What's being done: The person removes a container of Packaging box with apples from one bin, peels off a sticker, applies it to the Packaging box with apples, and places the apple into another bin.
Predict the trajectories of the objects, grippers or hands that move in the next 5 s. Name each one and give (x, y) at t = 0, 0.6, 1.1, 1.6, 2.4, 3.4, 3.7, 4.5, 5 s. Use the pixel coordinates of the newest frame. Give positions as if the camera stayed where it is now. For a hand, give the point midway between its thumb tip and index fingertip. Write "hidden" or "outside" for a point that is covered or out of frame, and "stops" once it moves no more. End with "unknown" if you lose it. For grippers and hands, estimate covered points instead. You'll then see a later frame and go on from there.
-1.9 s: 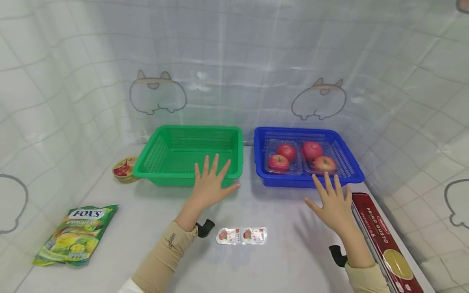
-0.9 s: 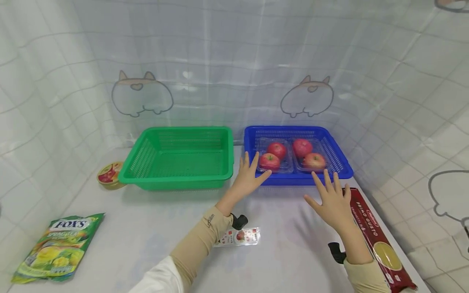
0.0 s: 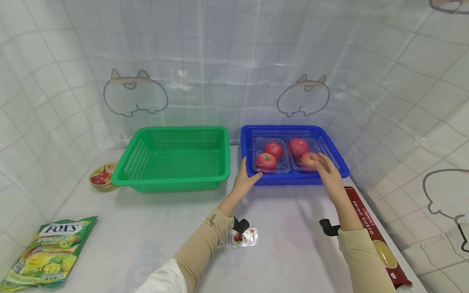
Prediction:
clear plastic box with two apples: (304, 155) (304, 155) (304, 155) (303, 154) (301, 154) (302, 152) (305, 147) (302, 145) (299, 145)
right hand: (313, 157) (317, 146) (316, 151) (316, 155) (309, 156) (315, 153) (320, 150) (317, 147) (316, 146)

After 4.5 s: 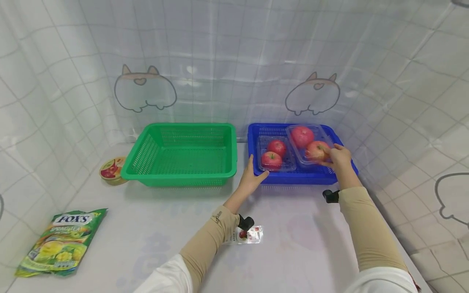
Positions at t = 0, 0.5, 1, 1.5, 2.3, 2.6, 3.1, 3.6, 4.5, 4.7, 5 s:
clear plastic box with two apples: (310, 144) (307, 144) (303, 144) (295, 144) (284, 144) (282, 145) (281, 147) (281, 148) (275, 149) (274, 153) (273, 158)
right hand: (325, 146) (324, 145) (320, 145) (314, 144) (303, 146) (300, 147) (300, 149) (298, 150) (307, 150) stops

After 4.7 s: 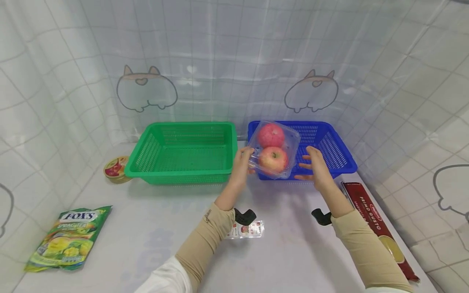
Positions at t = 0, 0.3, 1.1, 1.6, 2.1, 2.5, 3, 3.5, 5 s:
clear plastic box with two apples: (273, 150) (271, 155) (264, 165) (259, 169) (254, 174) (252, 178) (248, 186) (246, 194) (241, 196)
left hand: (247, 150) (240, 148) (233, 149) (230, 153) (226, 154) (216, 159) (208, 188) (211, 199) (210, 201)
right hand: (305, 147) (302, 145) (286, 154) (282, 165) (277, 171) (276, 177) (272, 187) (268, 194) (260, 197)

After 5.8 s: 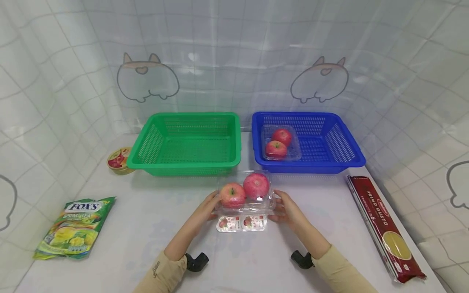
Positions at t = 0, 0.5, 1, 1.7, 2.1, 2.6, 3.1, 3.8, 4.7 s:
white fruit label sticker: (254, 222) (254, 222) (254, 234) (257, 241) (257, 204) (262, 195) (266, 201) (268, 200) (250, 199)
clear sticker backing strip with label: (241, 223) (241, 223) (242, 238) (245, 244) (246, 217) (252, 211) (244, 221) (237, 241) (235, 239)
left hand: (213, 194) (209, 212) (235, 237) (235, 241) (241, 219) (246, 214) (238, 224) (231, 236) (243, 196)
right hand: (269, 193) (271, 208) (270, 211) (264, 210) (253, 212) (254, 210) (268, 201) (268, 203) (255, 192)

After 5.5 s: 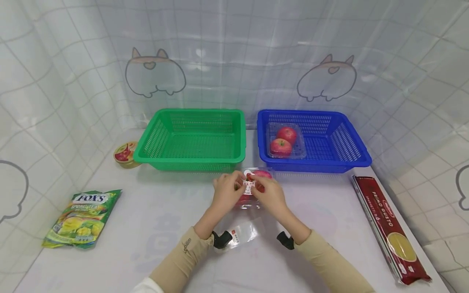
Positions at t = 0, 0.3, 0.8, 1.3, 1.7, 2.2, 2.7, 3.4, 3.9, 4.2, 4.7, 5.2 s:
clear plastic box with two apples: (248, 189) (248, 189) (248, 189) (248, 189) (248, 189) (247, 188) (246, 191) (246, 182) (256, 180) (258, 180) (251, 169) (235, 153)
white fruit label sticker: (249, 186) (249, 185) (249, 185) (250, 184) (249, 184) (249, 185) (247, 188) (251, 178) (260, 173) (262, 173) (252, 161) (237, 145)
left hand: (239, 183) (240, 186) (241, 186) (236, 181) (222, 175) (220, 177) (216, 178) (205, 171) (222, 178) (229, 182) (222, 177) (208, 164)
right hand: (246, 183) (245, 184) (246, 186) (254, 183) (267, 178) (264, 180) (263, 181) (273, 160) (278, 148) (277, 144) (275, 144) (254, 156)

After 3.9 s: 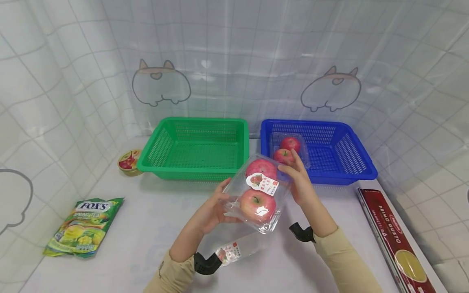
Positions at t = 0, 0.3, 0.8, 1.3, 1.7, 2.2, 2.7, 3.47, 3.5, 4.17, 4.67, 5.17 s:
clear plastic box with two apples: (259, 192) (261, 192) (254, 180) (238, 164) (234, 160) (228, 150) (222, 144) (220, 139) (219, 139) (217, 146) stops
white fruit label sticker: (262, 184) (265, 183) (255, 171) (240, 155) (236, 152) (231, 142) (224, 134) (222, 130) (222, 131) (218, 138) (218, 141) (220, 143)
left hand: (224, 188) (231, 192) (224, 187) (211, 173) (206, 169) (201, 159) (175, 150) (142, 163) stops
right hand: (281, 158) (280, 155) (278, 155) (257, 167) (251, 165) (242, 157) (234, 149) (230, 138) (230, 138) (225, 144) (225, 145) (228, 149)

